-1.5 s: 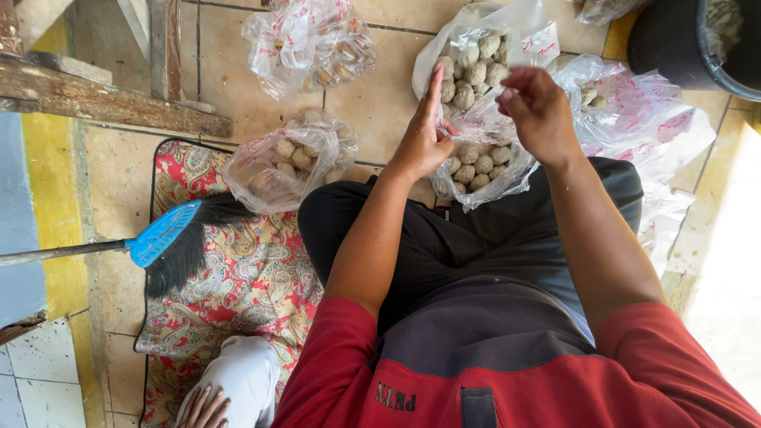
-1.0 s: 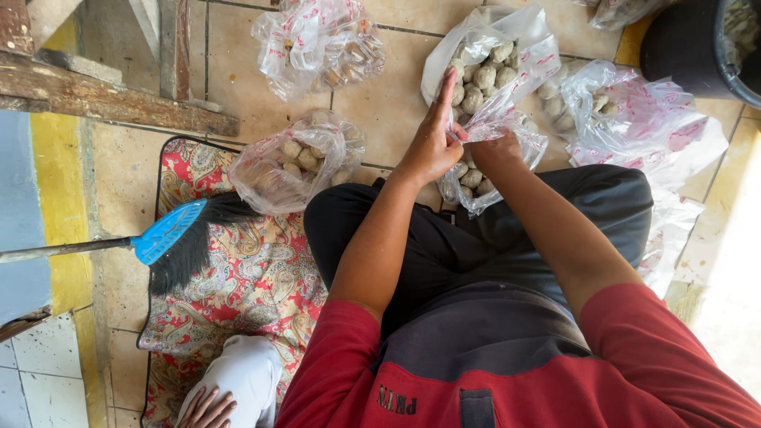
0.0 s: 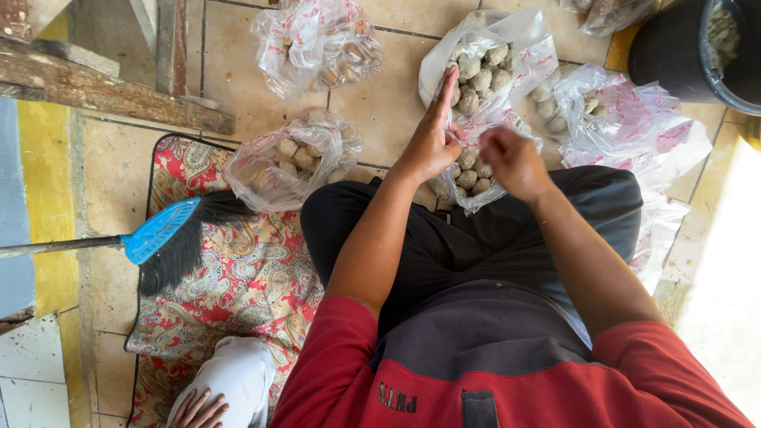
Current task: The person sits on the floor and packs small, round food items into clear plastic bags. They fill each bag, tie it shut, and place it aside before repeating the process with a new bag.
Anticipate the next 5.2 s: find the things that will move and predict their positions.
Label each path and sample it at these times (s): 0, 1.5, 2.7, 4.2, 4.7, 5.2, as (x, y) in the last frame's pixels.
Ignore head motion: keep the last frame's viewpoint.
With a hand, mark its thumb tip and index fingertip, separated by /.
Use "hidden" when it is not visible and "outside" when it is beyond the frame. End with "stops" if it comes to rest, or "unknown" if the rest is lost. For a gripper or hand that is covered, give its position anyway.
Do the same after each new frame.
left hand: (454, 140)/(451, 66) (457, 144)/(455, 67) (455, 146)/(452, 67) (454, 140)/(451, 66) (445, 139)/(436, 66) (446, 147)/(437, 74)
right hand: (484, 145)/(482, 139) (521, 89)/(529, 79) (510, 91)/(506, 84) (499, 138)/(497, 128) (479, 175)/(474, 169) (475, 205)/(463, 185)

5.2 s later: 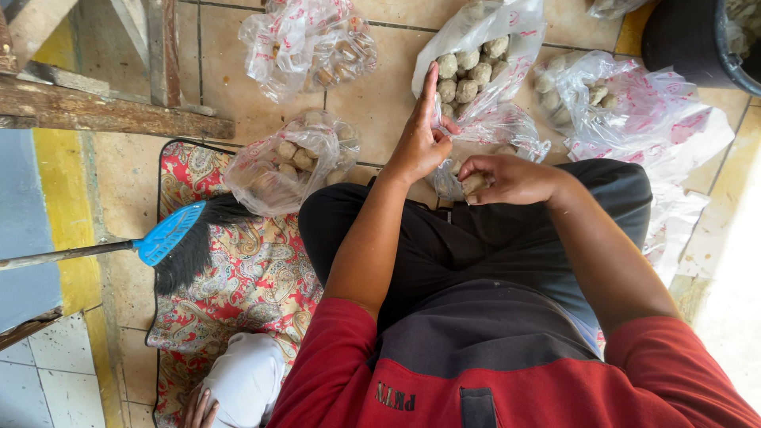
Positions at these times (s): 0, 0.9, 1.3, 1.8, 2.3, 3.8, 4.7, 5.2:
left hand: (444, 141)/(431, 67) (444, 139)/(435, 61) (444, 137)/(440, 59) (445, 137)/(440, 59) (444, 136)/(436, 57) (451, 138)/(445, 61) stops
right hand: (475, 199)/(463, 179) (478, 181)/(473, 171) (473, 162)/(473, 156) (486, 141)/(473, 128) (483, 145)/(480, 141) (493, 142)/(490, 115) (494, 114)/(482, 101) (481, 164)/(474, 160)

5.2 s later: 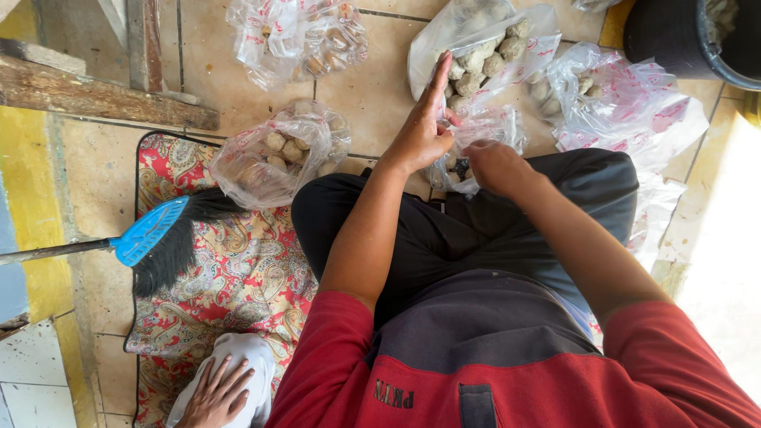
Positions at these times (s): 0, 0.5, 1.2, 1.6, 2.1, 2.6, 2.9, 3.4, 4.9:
large clear plastic bag of meatballs: (479, 52) (478, 50) (472, 53) (477, 58) (473, 52) (477, 52) (466, 60) (467, 56) (487, 31)
left hand: (446, 135)/(446, 53) (442, 133)/(443, 52) (443, 129)/(439, 52) (443, 138)/(446, 55) (436, 134)/(435, 51) (437, 133)/(439, 50) (439, 135)/(436, 53) (438, 137)/(442, 56) (453, 88)/(434, 2)
right hand: (472, 159)/(465, 155) (485, 153)/(483, 134) (466, 37)/(478, 16) (480, 164)/(476, 158) (453, 164)/(445, 148) (514, 58)/(534, 32) (474, 161)/(471, 157) (422, 175)/(421, 165) outside

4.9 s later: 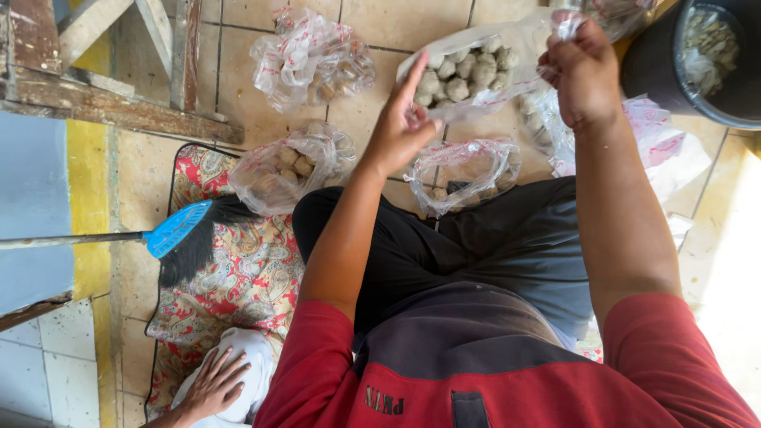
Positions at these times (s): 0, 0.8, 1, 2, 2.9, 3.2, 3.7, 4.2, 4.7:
large clear plastic bag of meatballs: (473, 71) (455, 99) (459, 98) (458, 94) (463, 103) (458, 99) stops
left hand: (441, 119)/(421, 47) (428, 158)/(401, 99) (450, 135)/(417, 70) (420, 160)/(396, 97) (427, 165)/(404, 99) (423, 167)/(399, 102) (428, 170)/(410, 100) stops
right hand: (556, 38)/(557, 19) (460, 145)/(459, 130) (467, 143)/(469, 128) (437, 175)/(436, 150) (460, 190)/(457, 182) (443, 173)/(440, 153) (460, 186)/(444, 172) (470, 162)/(468, 159) (457, 182)/(456, 167)

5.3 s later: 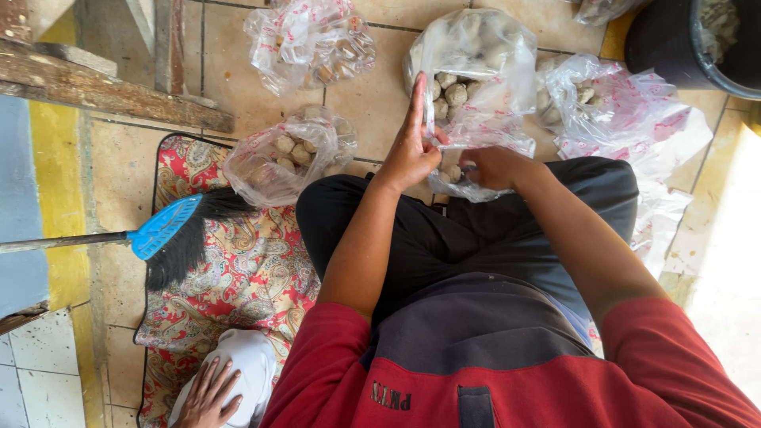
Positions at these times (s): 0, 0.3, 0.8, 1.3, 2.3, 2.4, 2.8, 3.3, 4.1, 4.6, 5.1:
left hand: (434, 150)/(418, 75) (429, 150)/(408, 77) (433, 148)/(416, 73) (435, 148)/(418, 71) (435, 149)/(419, 73) (434, 147)/(416, 70) (434, 149)/(414, 72) (438, 146)/(420, 68) (443, 154)/(439, 80) (438, 147)/(417, 71) (446, 151)/(427, 71)
right hand: (470, 177)/(464, 161) (448, 173)/(445, 155) (434, 166)/(423, 149) (468, 121)/(472, 90) (472, 180)/(465, 164) (470, 180)/(459, 166) (475, 140)/(473, 126) (463, 173)/(467, 163) (489, 126)/(492, 106) (470, 137)/(466, 108) (484, 166)/(481, 157)

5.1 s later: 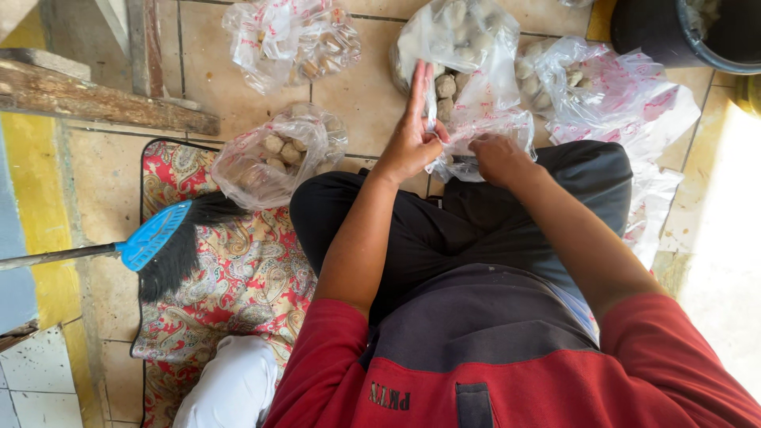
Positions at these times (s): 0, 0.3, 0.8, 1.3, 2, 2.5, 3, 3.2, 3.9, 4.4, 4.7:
clear plastic bag with pink print: (482, 147) (482, 147) (482, 147) (482, 147) (482, 147) (482, 147) (482, 147) (482, 147) (513, 120) (629, 6) (620, 12)
round grey meatball: hidden hidden hidden (443, 157) (470, 153) (490, 150) hidden hidden hidden hidden hidden
left hand: (439, 142)/(416, 61) (441, 147)/(432, 71) (433, 137)/(401, 60) (428, 140)/(401, 61) (425, 151)/(419, 69) (431, 148)/(427, 63) (430, 143)/(426, 60) (429, 142)/(421, 62) (401, 123)/(375, 80) (421, 130)/(422, 94) (424, 118)/(434, 91)
right hand: (477, 156)/(474, 147) (476, 129)/(475, 112) (478, 131)/(450, 118) (483, 70)/(483, 61) (444, 172)/(446, 170) (493, 166)/(471, 153) (463, 66)/(467, 46) (487, 74)/(498, 50) (520, 107)/(523, 103) (579, 29)/outside (492, 75)/(530, 50)

